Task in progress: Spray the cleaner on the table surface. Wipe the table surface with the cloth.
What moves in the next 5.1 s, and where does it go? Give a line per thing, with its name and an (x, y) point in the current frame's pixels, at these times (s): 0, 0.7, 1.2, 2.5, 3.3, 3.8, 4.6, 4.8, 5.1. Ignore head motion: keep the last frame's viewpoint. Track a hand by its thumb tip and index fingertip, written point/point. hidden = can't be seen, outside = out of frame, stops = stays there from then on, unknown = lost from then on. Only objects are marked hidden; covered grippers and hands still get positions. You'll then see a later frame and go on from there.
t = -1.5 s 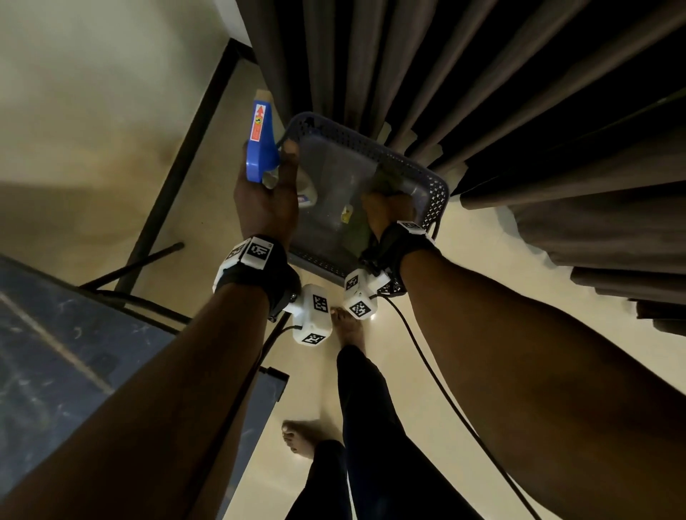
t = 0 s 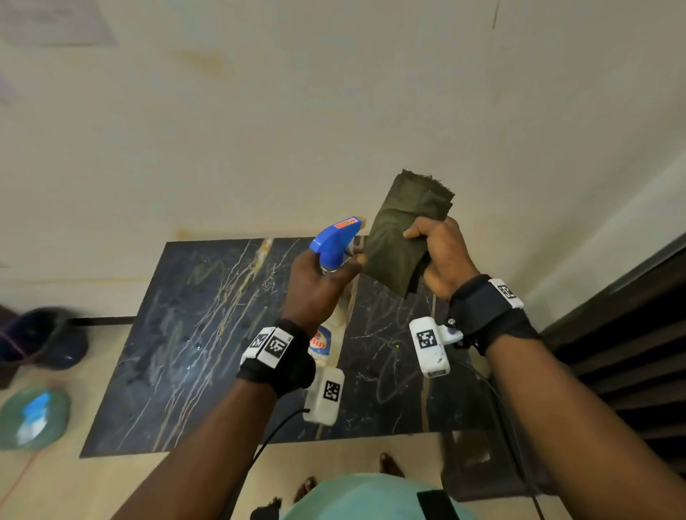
clear spray bottle with blue trigger head: (328, 294) (327, 318) (324, 321) (320, 324) (276, 306) (270, 314) (257, 311) (245, 319) (245, 319)
folded dark green cloth: (405, 231) (401, 236) (401, 238) (398, 240) (329, 286) (322, 298) (368, 341) (420, 369) (497, 397)
left hand: (360, 257)/(355, 251) (361, 272)/(344, 280) (359, 280)/(347, 281) (352, 281)/(339, 289) (281, 278)/(274, 289) (272, 283)/(265, 294) (286, 346)/(258, 340) (347, 394)/(330, 377) (403, 423)/(372, 381)
right hand: (406, 238)/(398, 223) (406, 243)/(400, 229) (403, 243)/(398, 230) (400, 247)/(397, 232) (323, 292)/(333, 284) (317, 303)/(326, 295) (371, 349)/(370, 339) (426, 376)/(424, 366) (493, 389)/(490, 387)

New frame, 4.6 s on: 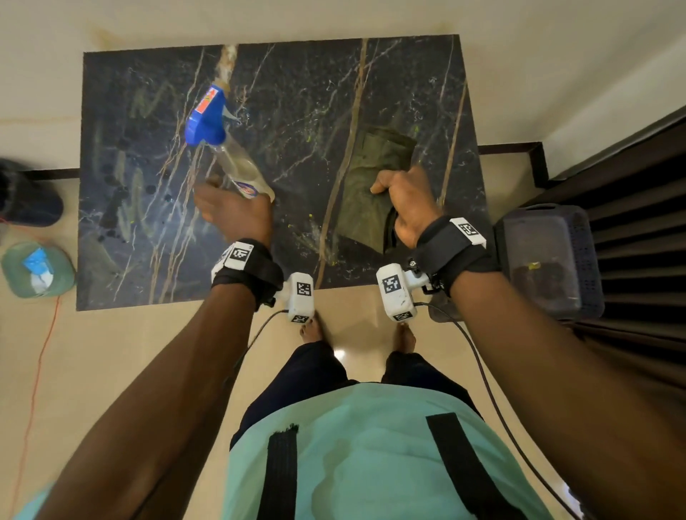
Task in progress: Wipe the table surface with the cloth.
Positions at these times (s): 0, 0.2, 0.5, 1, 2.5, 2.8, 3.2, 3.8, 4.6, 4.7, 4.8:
clear spray bottle with blue trigger head: (229, 152) (226, 168) stops
folded dark green cloth: (374, 187) (434, 218) (515, 246) (481, 257) (466, 266) (451, 271) (457, 275) (440, 241) (449, 251) (442, 237) (439, 233)
left hand: (270, 196)/(234, 188) (347, 246)/(327, 229) (405, 272)/(374, 232) (409, 277)/(368, 227) stops
right hand: (378, 196)/(376, 184) (442, 226)/(438, 215) (513, 237)/(510, 236) (478, 278)/(465, 244) (459, 287)/(443, 258) (454, 298)/(431, 273) (455, 302)/(433, 276) (437, 265)/(417, 239) (442, 268)/(424, 239) (435, 257)/(418, 228) (432, 255)/(416, 226)

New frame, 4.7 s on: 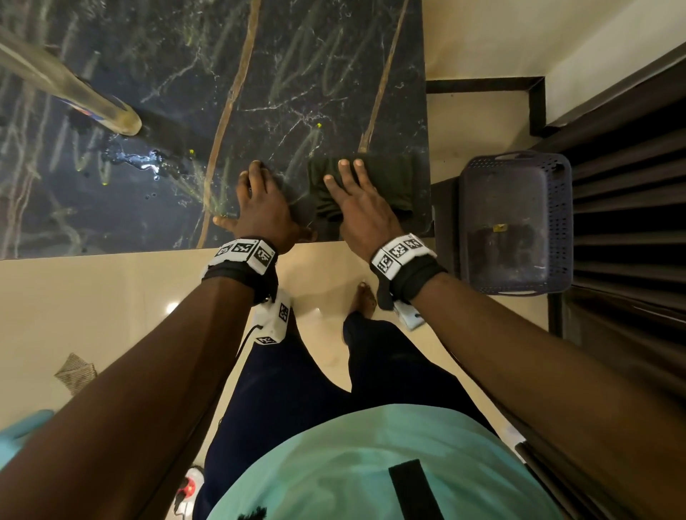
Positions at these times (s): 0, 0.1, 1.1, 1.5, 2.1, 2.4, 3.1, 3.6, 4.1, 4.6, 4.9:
folded dark green cloth: (361, 187) (358, 181) (404, 207) (415, 163) (403, 152) (385, 153) (368, 186) (357, 155) (348, 121) (363, 137) (366, 103)
left hand: (318, 237)/(267, 169) (318, 239)/(266, 171) (340, 211)/(271, 156) (331, 219)/(272, 151) (334, 217)/(273, 150) (321, 231)/(274, 153) (321, 228)/(273, 151) (333, 170)/(277, 118) (332, 171)/(280, 115) (336, 175)/(280, 114) (337, 181)/(279, 114)
right hand: (352, 213)/(331, 173) (348, 210)/(329, 170) (392, 233)/(377, 190) (399, 186)/(388, 142) (385, 174)/(374, 133) (370, 180)/(356, 141) (355, 213)/(336, 175) (348, 185)/(327, 145) (332, 144)/(320, 103) (349, 169)/(334, 127) (353, 132)/(339, 93)

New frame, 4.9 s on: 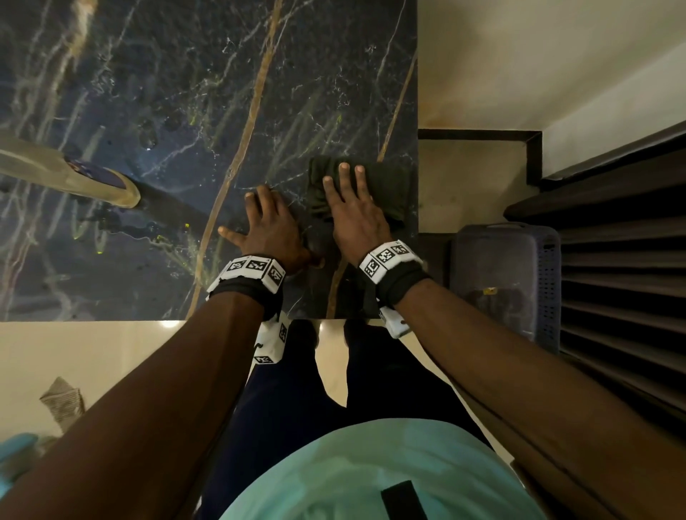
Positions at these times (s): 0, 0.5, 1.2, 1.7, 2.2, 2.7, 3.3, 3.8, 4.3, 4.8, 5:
folded dark green cloth: (359, 190) (381, 197) (405, 157) (375, 199) (355, 187) (347, 169) (344, 127) (359, 152) (367, 125) (387, 135) (399, 167)
left hand: (327, 262)/(274, 194) (326, 265)/(277, 192) (337, 253)/(277, 189) (336, 251)/(275, 190) (337, 248)/(275, 192) (336, 252)/(276, 193) (334, 217)/(273, 156) (326, 187)/(288, 119) (325, 193)/(288, 124) (330, 193)/(290, 118) (338, 185)/(287, 115)
right hand: (345, 216)/(334, 178) (361, 225)/(354, 183) (390, 184)/(379, 142) (358, 226)/(345, 188) (342, 210)/(324, 175) (337, 192)/(319, 158) (331, 153)/(317, 113) (346, 178)/(333, 136) (350, 154)/(339, 110) (377, 168)/(360, 126) (387, 199)/(372, 156)

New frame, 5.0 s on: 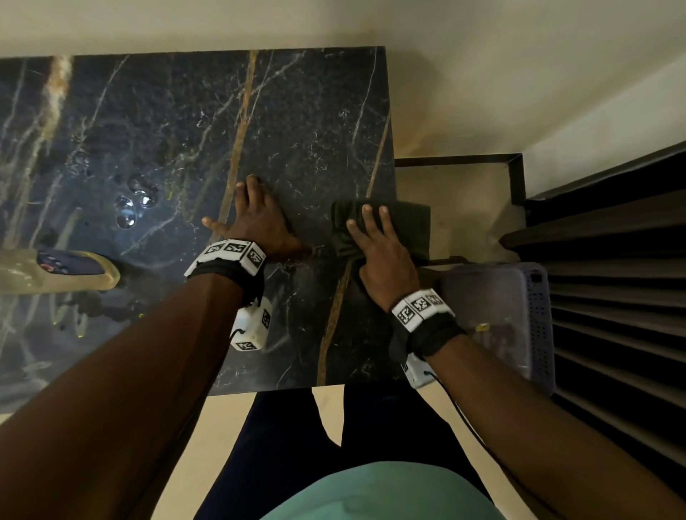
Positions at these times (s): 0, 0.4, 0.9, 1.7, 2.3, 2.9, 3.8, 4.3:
folded dark green cloth: (381, 229) (382, 199) (377, 166) (334, 191) (325, 144) (356, 146) (379, 162) (357, 145)
left hand: (320, 254)/(265, 185) (324, 257)/(267, 188) (326, 254)/(264, 188) (321, 250)/(265, 187) (325, 255)/(264, 189) (325, 254)/(265, 188) (332, 224)/(274, 158) (330, 217)/(275, 149)
right hand: (371, 261)/(352, 219) (371, 220)/(353, 185) (363, 194)/(348, 154) (322, 216)/(302, 182) (314, 166)/(293, 130) (343, 171)/(326, 132) (372, 182)/(351, 144) (348, 169)/(327, 133)

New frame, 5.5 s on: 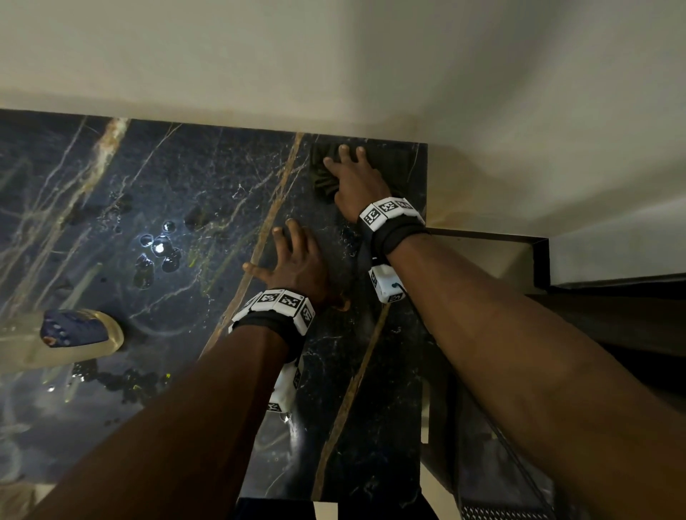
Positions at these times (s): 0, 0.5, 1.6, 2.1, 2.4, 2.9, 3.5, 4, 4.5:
folded dark green cloth: (360, 170) (379, 159) (404, 235) (328, 237) (244, 230) (240, 198) (261, 160) (286, 149) (285, 218)
left hand: (351, 310)/(307, 232) (351, 309)/(304, 231) (352, 308)/(304, 230) (255, 282)/(203, 231) (226, 282)/(175, 234) (231, 288)/(178, 236) stops
right hand: (342, 190)/(329, 158) (366, 175)/(353, 144) (390, 254)/(374, 216) (315, 261)/(298, 223) (237, 257)/(222, 215) (224, 216)/(214, 180) (247, 187)/(234, 152) (274, 172)/(259, 137) (276, 247)/(256, 211)

